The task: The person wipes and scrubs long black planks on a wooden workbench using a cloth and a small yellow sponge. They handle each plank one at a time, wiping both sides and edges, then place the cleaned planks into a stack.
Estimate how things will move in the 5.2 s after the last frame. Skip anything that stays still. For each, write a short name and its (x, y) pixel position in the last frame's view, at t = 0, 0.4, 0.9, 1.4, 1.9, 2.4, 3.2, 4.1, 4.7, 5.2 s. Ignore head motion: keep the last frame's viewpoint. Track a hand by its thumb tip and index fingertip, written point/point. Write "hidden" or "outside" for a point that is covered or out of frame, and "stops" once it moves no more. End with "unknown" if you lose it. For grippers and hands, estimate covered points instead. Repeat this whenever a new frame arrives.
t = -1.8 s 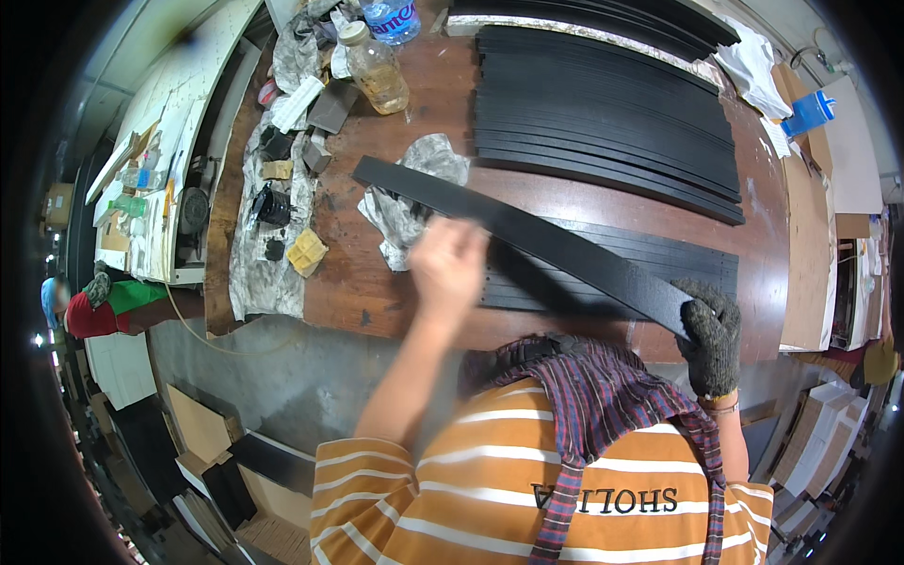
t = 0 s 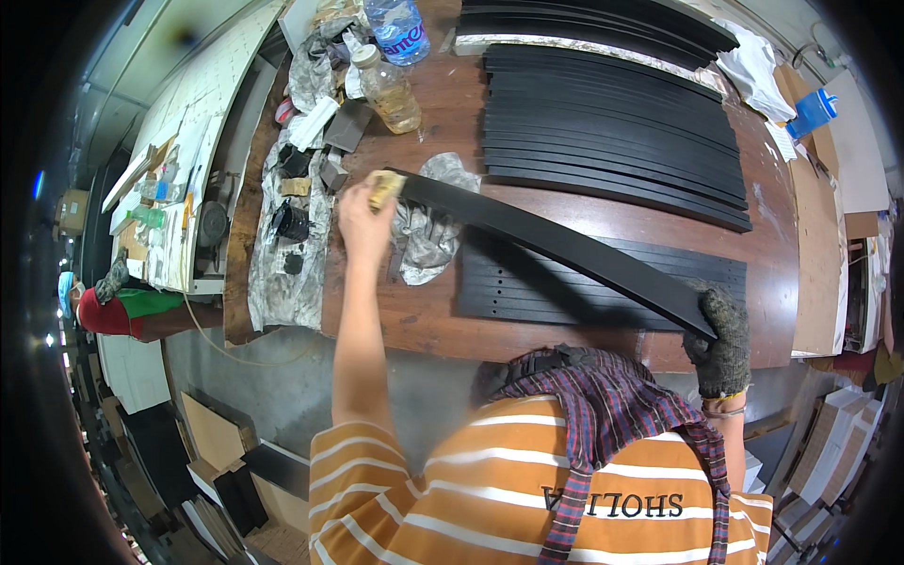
long black plank: (558, 243) (558, 234) (576, 235) (633, 248) (601, 248) (573, 247) (592, 260) (614, 214) (609, 258) (589, 266)
small yellow sponge: (384, 188) (349, 187) (711, 297) (635, 264) (762, 297) (704, 292) (319, 241) (315, 260) stops
stained grey-white cloth: (432, 223) (432, 223) (432, 223) (432, 223) (432, 223) (432, 223) (432, 223) (436, 184) (527, 210) (486, 182)
left hand: (403, 206)/(388, 182) (357, 195)/(341, 181) (679, 332)/(709, 292) (591, 286)/(618, 253) (696, 315)/(734, 280) (643, 318)/(680, 281) (323, 245)/(306, 231) (427, 199)/(424, 178) (545, 218)/(567, 200) (501, 191)/(524, 175)
right hand: (710, 295)/(691, 289) (721, 286)/(704, 284) (712, 294)/(706, 270) (721, 278)/(701, 260) (691, 309)/(734, 246) (687, 329)/(729, 259) (724, 346)/(755, 295) (743, 295)/(746, 267) (709, 349)/(724, 325) (658, 355)/(677, 338)

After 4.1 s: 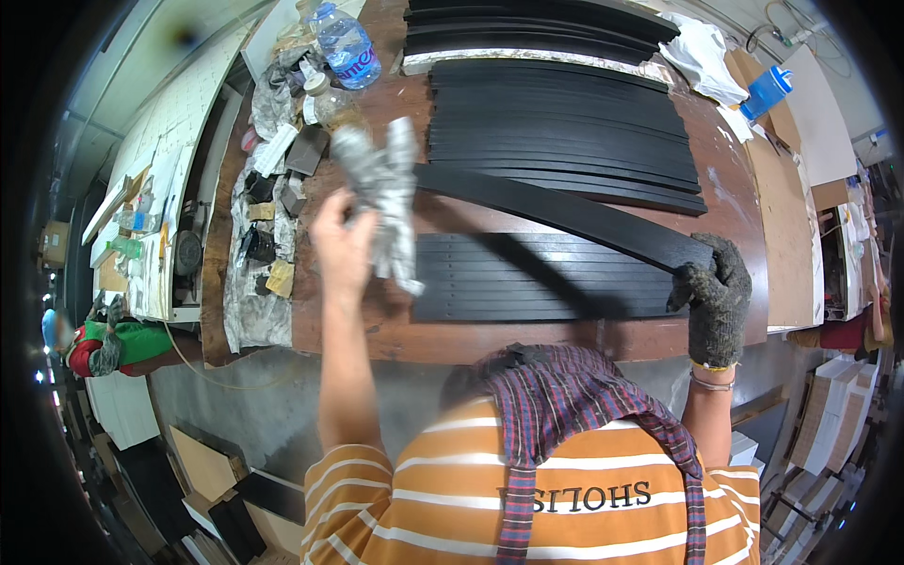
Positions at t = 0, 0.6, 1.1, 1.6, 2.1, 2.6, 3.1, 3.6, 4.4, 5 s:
long black plank: (551, 208) (559, 251) (541, 262) (559, 230) (553, 286) (552, 281) (539, 283) (546, 277) (577, 264) (574, 279)
small yellow sponge: (281, 278) (281, 278) (281, 278) (281, 278) (281, 278) (281, 278) (284, 275) (374, 205) (414, 208) (382, 205)
stained grey-white cloth: (384, 198) (470, 214) (426, 191) (628, 300) (382, 178) (364, 225) stops
left hand: (375, 212)/(372, 193) (489, 220)/(508, 201) (444, 198)/(463, 181) (616, 319)/(649, 300) (381, 158)/(360, 149) (462, 258)/(452, 210) (287, 289)/(271, 276) (388, 243)/(376, 197) (409, 247)/(414, 201) (390, 240)/(377, 199)
right hand: (691, 269)/(692, 242) (666, 329)/(680, 304) (617, 342)/(636, 324) (607, 346)/(602, 314) (626, 366)/(631, 339) (639, 321)/(641, 289) (615, 326)/(626, 300) (624, 328)/(636, 298) (636, 324)/(649, 296) (617, 354)/(614, 345)

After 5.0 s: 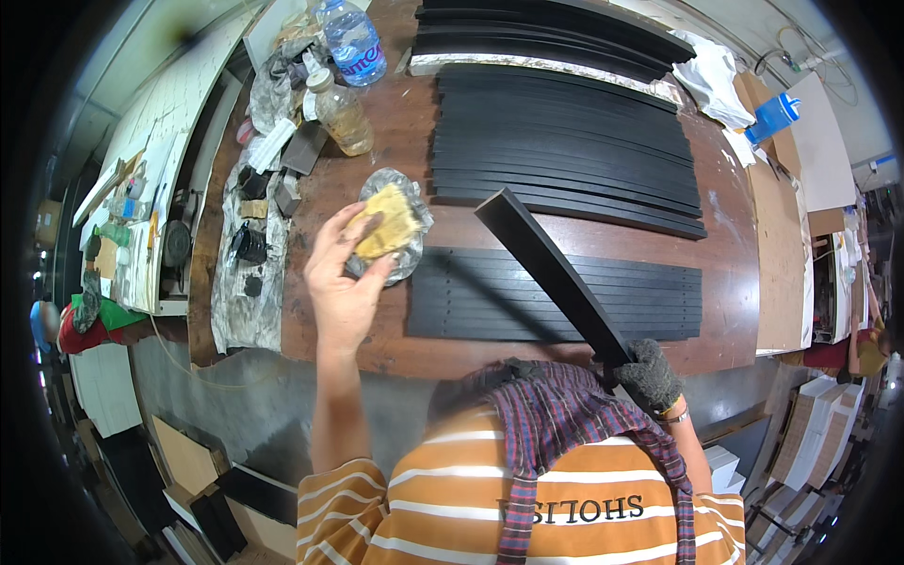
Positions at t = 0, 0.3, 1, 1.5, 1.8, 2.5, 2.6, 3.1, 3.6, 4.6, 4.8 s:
long black plank: (572, 299) (568, 302) (572, 228) stops
long black plank: (579, 260) (579, 260) (579, 260) (568, 259) (577, 256) (600, 295) (604, 298) (617, 314) (645, 121) (748, 301) (786, 313)
small yellow sponge: (386, 222) (450, 213) (264, 284) stops
stained grey-white cloth: (393, 233) (393, 233) (393, 233) (399, 227) (383, 236) (479, 211) (411, 186) (527, 212) (596, 215) (585, 246) (631, 299)
left hand: (391, 255)/(379, 212) (443, 255)/(443, 211) (302, 261)/(282, 243) (376, 232)/(370, 207) (343, 246)/(338, 215) (433, 210)/(470, 187) (365, 185)/(383, 147) (481, 197)/(515, 177) (618, 171)/(618, 160) (599, 270)/(593, 236) (635, 311)/(634, 282)
right hand: (609, 375)/(607, 365) (604, 373)/(603, 366) (603, 243)/(611, 226) (604, 263)/(612, 261) (604, 241)/(609, 240) (630, 349)/(642, 316) (638, 358)/(652, 327) (617, 364)/(637, 339) (590, 291)/(614, 254) (775, 208)/(743, 195) (789, 232)/(757, 219)

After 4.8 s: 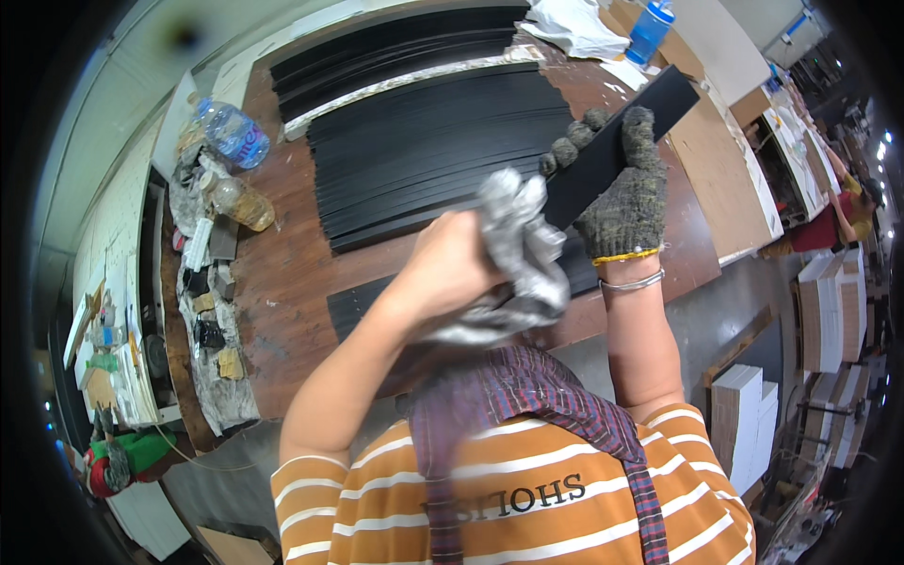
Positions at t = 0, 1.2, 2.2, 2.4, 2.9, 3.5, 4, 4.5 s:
long black plank: (572, 194) (496, 246) (366, 255) (371, 255) (359, 255) (366, 257) stops
stained grey-white cloth: (511, 261) (384, 210) stops
black-stained putty knife: hidden hidden (206, 348) (206, 347) (276, 300) (355, 317) stops
left hand: (513, 271)/(507, 244) (421, 308)/(402, 279) (207, 351)/(203, 354) (204, 356)/(200, 357) (259, 333)/(246, 328) (329, 349)/(320, 340) (332, 348)/(322, 339) (333, 343)/(325, 335)
right hand: (644, 116)/(596, 122) (641, 153)/(611, 155) (470, 326)/(484, 292) (464, 328)/(478, 294) (468, 318)/(481, 294) stops

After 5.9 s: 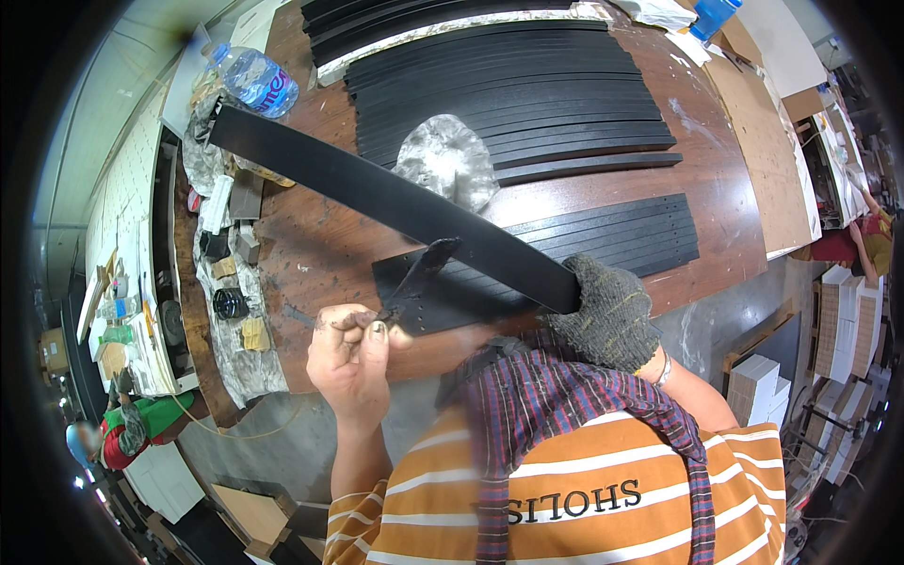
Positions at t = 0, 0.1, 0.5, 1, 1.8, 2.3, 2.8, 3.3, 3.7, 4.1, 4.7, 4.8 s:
long black plank: (431, 220) (430, 220) (428, 220) (428, 219) (429, 221) (432, 200) (439, 184) (495, 158) (523, 166) (489, 147) (484, 172) (477, 181)
stained grey-white cloth: (446, 165) (446, 165) (446, 165) (446, 165) (446, 165) (446, 165) (446, 165) (450, 186) (510, 197) (534, 206) (531, 267) (530, 281)
black-stained putty knife: (412, 282) (421, 289) (421, 292) (421, 287) (421, 291) (298, 275) (222, 302) hidden hidden hidden hidden hidden
left hand: (379, 323)/(377, 329) (377, 319)/(379, 321) (388, 320)/(379, 306) (386, 317)/(378, 302) (387, 319)/(377, 305) (283, 320)/(269, 306) (227, 315)/(217, 313) (451, 213)/(445, 171) (475, 215)/(517, 183) (547, 253)/(560, 226) (487, 246)/(503, 197) (485, 250)/(507, 226)
right hand: (542, 313)/(562, 278) (545, 316)/(563, 277) (546, 314)/(564, 274) (546, 313)/(565, 271) (549, 311)/(565, 273) (553, 308)/(572, 277) (562, 303)/(580, 266) (574, 289)/(606, 251) (581, 285)/(608, 258) (585, 293)/(606, 266) (562, 294)/(587, 264) (564, 294)/(589, 264)

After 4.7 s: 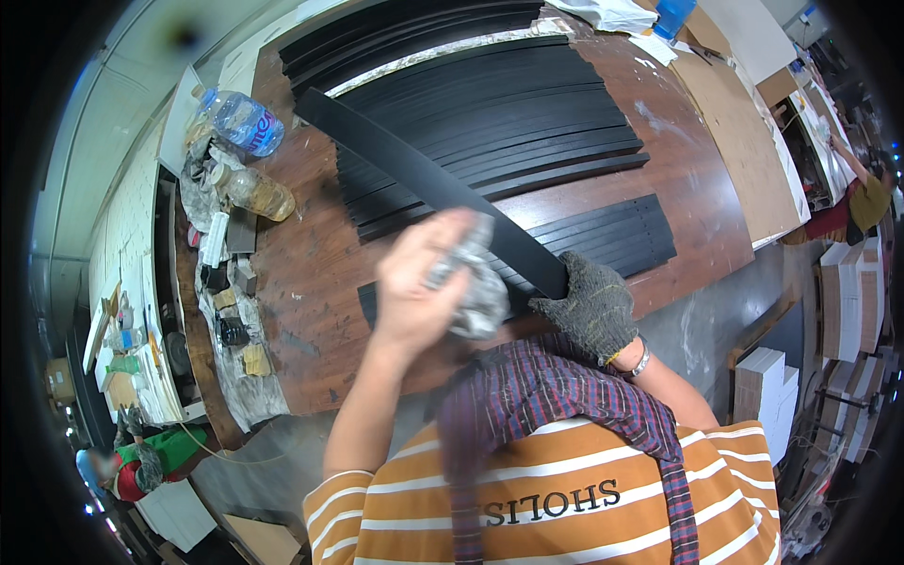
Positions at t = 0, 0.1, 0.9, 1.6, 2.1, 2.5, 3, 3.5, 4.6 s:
long black plank: (452, 195) (445, 205) (499, 239) (484, 205) (489, 212) (489, 209) (498, 196) stops
long black plank: (551, 227) (551, 227) (551, 227) (551, 227) (551, 227) (551, 227) (466, 240) (459, 242) (498, 282)
stained grey-white cloth: (473, 275) (479, 289) (344, 346) (344, 346) (344, 346) (344, 346) (324, 332) (334, 331) (459, 218)
left hand: (450, 263)/(459, 217) (450, 267)/(468, 243) (307, 306)/(323, 320) (333, 311)/(345, 325) (336, 309)/(347, 324) (338, 310)/(349, 324) (301, 315)/(309, 311) (334, 320)/(314, 296) (434, 228)/(436, 213)
right hand: (532, 303)/(556, 272) (534, 303)/(558, 272) (585, 229)/(564, 201) (570, 189)/(568, 180) (573, 205)/(566, 181) (572, 198)/(567, 177) (579, 215)/(583, 207) (573, 211)/(585, 191) (561, 297)/(570, 272)

